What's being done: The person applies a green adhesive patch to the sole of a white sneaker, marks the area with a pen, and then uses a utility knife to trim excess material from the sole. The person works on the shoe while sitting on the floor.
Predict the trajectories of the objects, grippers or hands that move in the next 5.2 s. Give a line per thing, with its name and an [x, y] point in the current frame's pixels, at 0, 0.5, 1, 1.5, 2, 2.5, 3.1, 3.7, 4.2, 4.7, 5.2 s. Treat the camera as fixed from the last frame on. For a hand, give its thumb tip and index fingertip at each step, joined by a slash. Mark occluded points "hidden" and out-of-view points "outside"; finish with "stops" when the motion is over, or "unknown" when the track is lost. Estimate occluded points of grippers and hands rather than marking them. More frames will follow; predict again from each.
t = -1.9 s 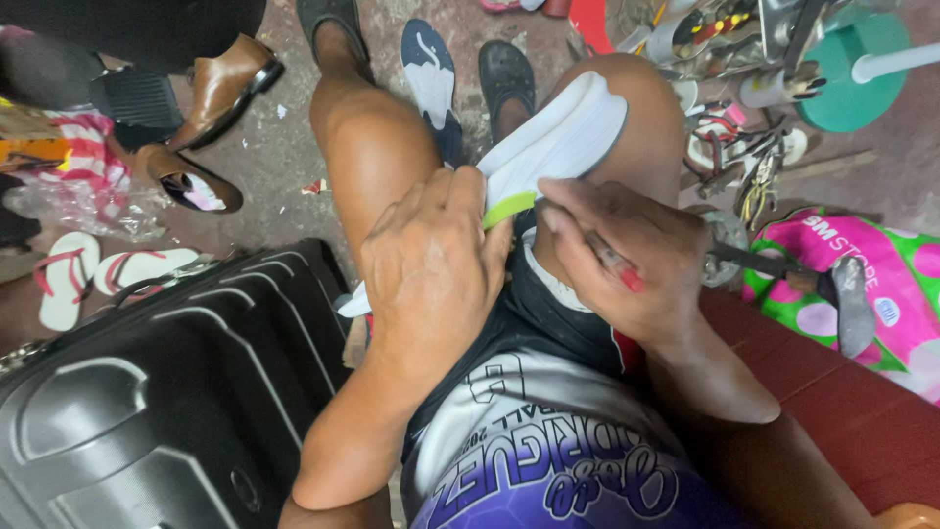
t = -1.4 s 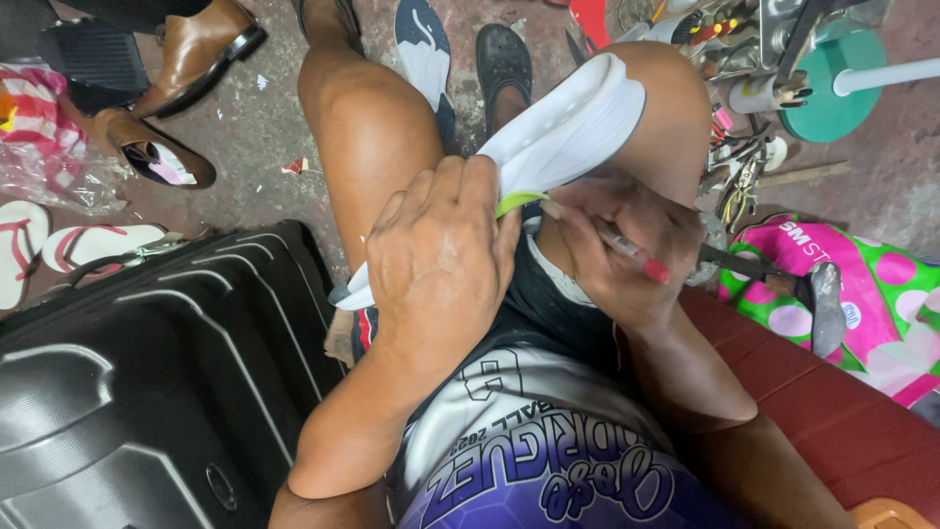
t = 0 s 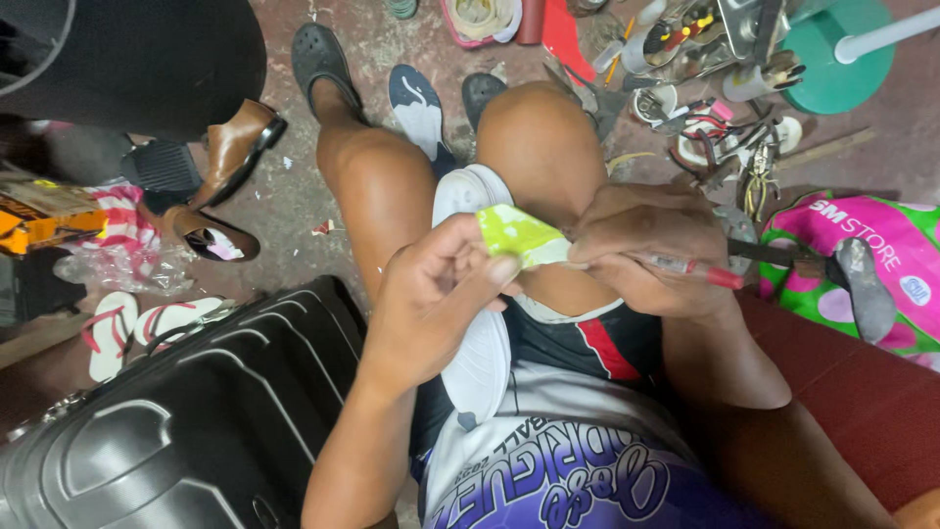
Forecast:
lime green patch: [521, 238] [519, 197] [535, 187] [502, 185] [472, 193] [474, 174] [485, 178] [500, 164] [510, 162] [488, 157] [498, 155]
clear pen with red end: [665, 264] [618, 272] [590, 245] [686, 152] [605, 171] [597, 187] hidden hidden hidden hidden hidden
small metal utility knife: hidden hidden hidden hidden hidden hidden [560, 97] [567, 100] [568, 116] [570, 139] [573, 182]
left hand: [503, 265]/[510, 228] [517, 212]/[503, 206] [540, 190]/[525, 200] [504, 192]/[506, 154] [487, 195]/[472, 176] [490, 172]/[468, 147] [499, 179]/[485, 159] [514, 162]/[497, 143] [526, 165]/[510, 140] [498, 153]/[503, 127] [512, 148]/[514, 155]
right hand: [574, 254]/[582, 242] [562, 211]/[565, 195] [558, 196]/[566, 179] [642, 133]/[646, 132] [602, 168]/[605, 163] [601, 160]/[608, 149] [555, 114]/[583, 86] [563, 108]/[579, 99] [511, 186]/[525, 180] [552, 165]/[564, 161] [571, 176]/[570, 148]

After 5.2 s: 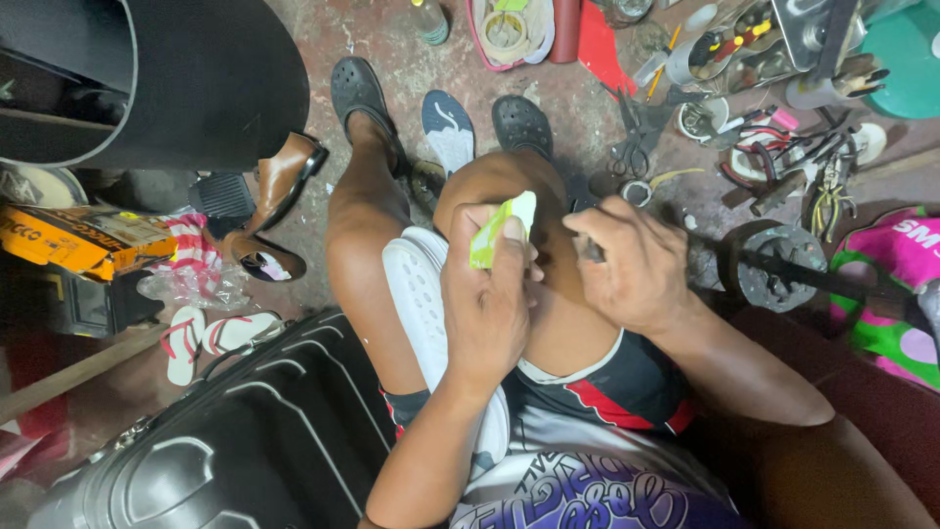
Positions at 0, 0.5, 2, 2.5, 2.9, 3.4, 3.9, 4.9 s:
lime green patch: [501, 229] [493, 234] [490, 235] [482, 231] [479, 231] [477, 233] [479, 232] [516, 262]
small metal utility knife: [586, 245] [535, 229] [529, 235] [523, 237] [521, 230] [522, 216] [522, 222] [595, 238]
left hand: [514, 226]/[520, 227] [507, 230]/[516, 231] [503, 229]/[507, 227] [494, 229]/[508, 227] [490, 229]/[510, 227] [487, 228]/[512, 226] [491, 229]/[513, 227] [522, 258]/[514, 245]
right hand: [586, 237]/[581, 216] [550, 229]/[541, 194] [549, 239]/[535, 202] [540, 243]/[525, 203] [537, 248]/[524, 203] [534, 236]/[524, 194] [533, 241]/[528, 197] [576, 244]/[567, 216]

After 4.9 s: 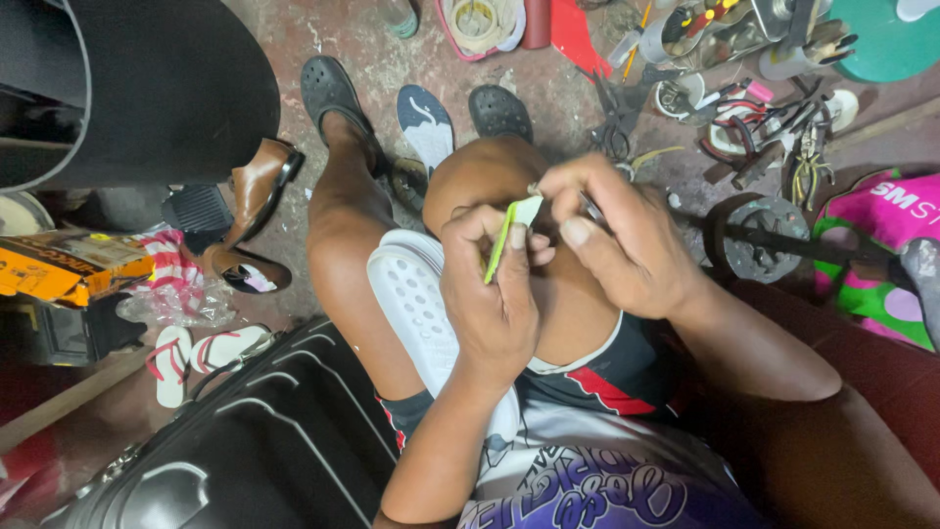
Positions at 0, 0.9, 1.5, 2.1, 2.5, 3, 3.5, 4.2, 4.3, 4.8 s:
white sneaker sole with blue-grey tread: [433, 341] [433, 341] [433, 341] [433, 341] [433, 341] [433, 341] [433, 341] [433, 341] [433, 341] [459, 341]
lime green patch: [507, 235] [549, 256] [544, 260] [545, 261] [558, 242] [548, 236] [462, 301] [463, 262] [479, 269] [551, 243]
small metal utility knife: [585, 206] [587, 249] [562, 220] [562, 222] [629, 187] [668, 123] [634, 201] [640, 189] [643, 184] hidden
left hand: [513, 230]/[503, 218] [528, 231]/[537, 224] [523, 228]/[536, 225] [521, 229]/[536, 220] [553, 239]/[545, 226] [549, 234]/[537, 207] [431, 284]/[429, 265] [432, 298]/[410, 302] [449, 307]/[431, 311] [495, 329]/[377, 274]
right hand: [567, 212]/[555, 185] [584, 248]/[579, 213] [565, 216]/[567, 193] [566, 219]/[567, 190] [591, 212]/[565, 196] [619, 135]/[626, 155] [622, 160]/[621, 165] [640, 175]/[622, 141] [545, 276]/[538, 196] [569, 252]/[576, 205]

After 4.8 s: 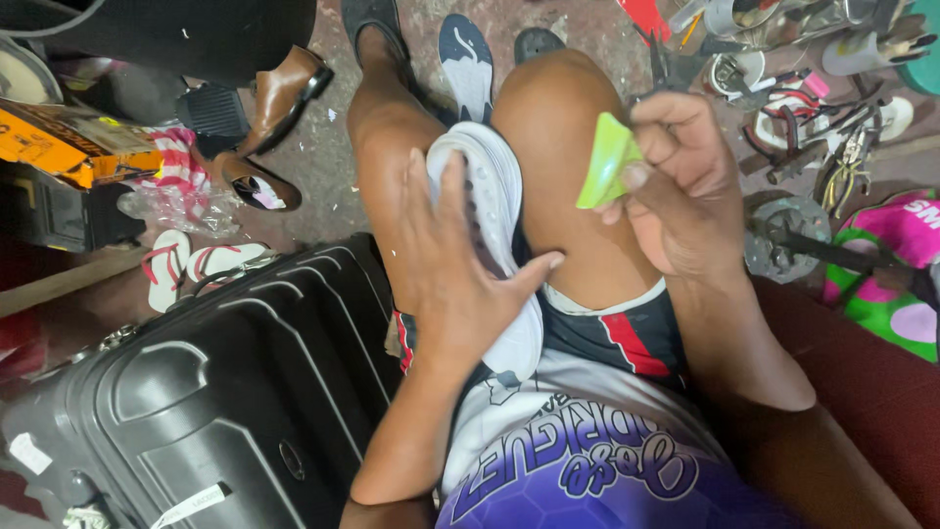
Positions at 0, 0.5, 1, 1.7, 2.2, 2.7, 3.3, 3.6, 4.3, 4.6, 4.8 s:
white sneaker sole with blue-grey tread: [495, 253] [335, 240] [378, 198] [451, 211] [476, 213] [466, 206] [476, 204] [480, 204] [456, 223] [356, 244] [360, 271]
lime green patch: [608, 162] [906, 163] [789, 128] [542, 244] [564, 186] [476, 207] [470, 214] [467, 216] [513, 204] [471, 279] [443, 293]
left hand: [531, 250]/[431, 156] [283, 235]/[306, 173] [322, 183]/[350, 132] [395, 189]/[440, 133] [428, 184]/[480, 128] [425, 196]/[448, 137] [432, 192]/[453, 127] [440, 190]/[460, 131] [408, 209]/[423, 133] [328, 292]/[301, 185] [304, 331]/[274, 225]
right hand: [627, 171]/[642, 124] [894, 145]/outside [810, 133]/[842, 93] [578, 243]/[588, 236] [600, 169]/[594, 166] [504, 217]/[510, 196] [488, 226]/[502, 207] [483, 240]/[492, 202] [538, 202]/[547, 185] [508, 275]/[499, 249] [461, 299]/[458, 270]

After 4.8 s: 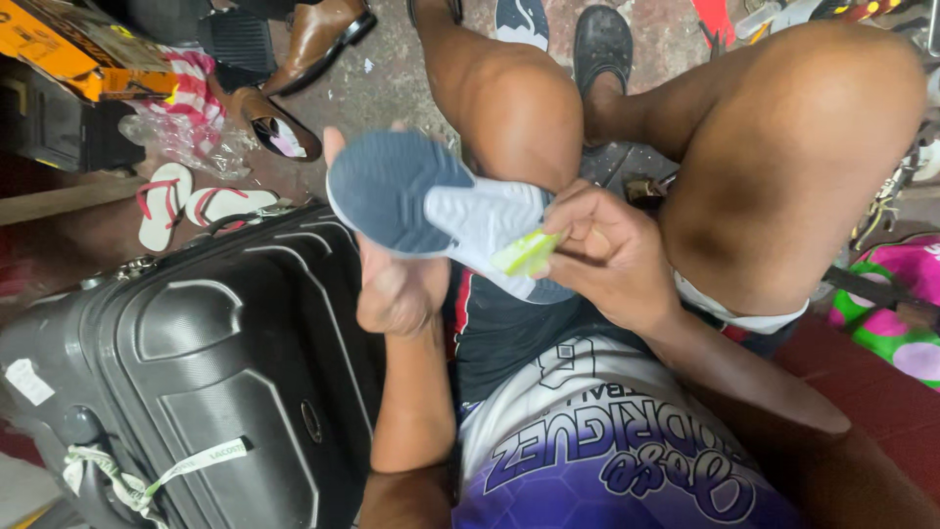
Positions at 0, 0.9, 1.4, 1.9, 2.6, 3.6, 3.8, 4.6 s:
white sneaker sole with blue-grey tread: [448, 213] [571, 133] [601, 140] [623, 152] [628, 161] [597, 141] [588, 138] [605, 162]
lime green patch: [526, 253] [558, 189] [588, 188] [606, 203] [610, 214] [569, 208] [559, 208] [584, 210]
left hand: [388, 269]/[356, 147] [447, 247]/[463, 185] [512, 277]/[490, 187] [575, 230]/[547, 162] [589, 215]/[563, 194] [546, 184]/[585, 159] [537, 182]/[588, 180] [559, 196]/[605, 172]
right hand: [543, 261]/[548, 230] [584, 200]/[597, 183] [608, 196]/[632, 143] [621, 212]/[615, 164] [618, 212]/[615, 168] [640, 206]/[607, 209] [621, 214]/[599, 208] [598, 220]/[589, 177]

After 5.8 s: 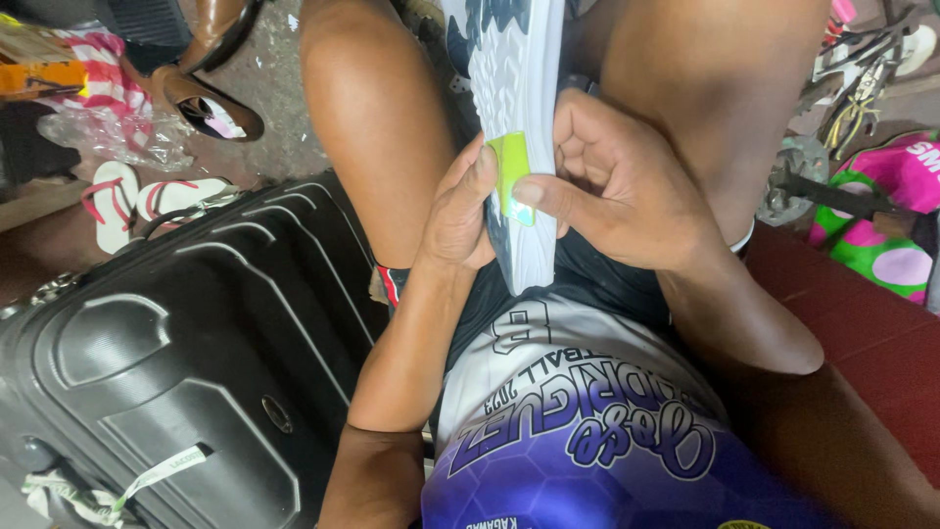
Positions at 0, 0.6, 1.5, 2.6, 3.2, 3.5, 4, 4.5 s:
white sneaker sole with blue-grey tread: [514, 118] [509, 96] [288, 155] outside [539, 19] [534, 21] [531, 27] [555, 36]
lime green patch: [511, 175] [505, 174] [245, 154] [518, 33] [540, 88] [539, 91] [535, 92] [555, 102]
clear pen with red end: hidden hidden hidden hidden [748, 151] [677, 164] [740, 129] [695, 125]
left hand: [477, 158]/[536, 127] [472, 155]/[522, 106] [235, 80]/[263, 100] [486, 13]/outside [521, 78]/[550, 42] [514, 77]/[547, 48] [513, 75]/[544, 44] [539, 85]/[559, 44]
right hand: [525, 191]/[533, 167] [539, 216]/[538, 161] [719, 114]/[713, 111] [708, 97]/[713, 88] [784, 154]/[724, 133] [681, 175]/[648, 153] [719, 146]/[742, 109] [640, 132]/[631, 113]

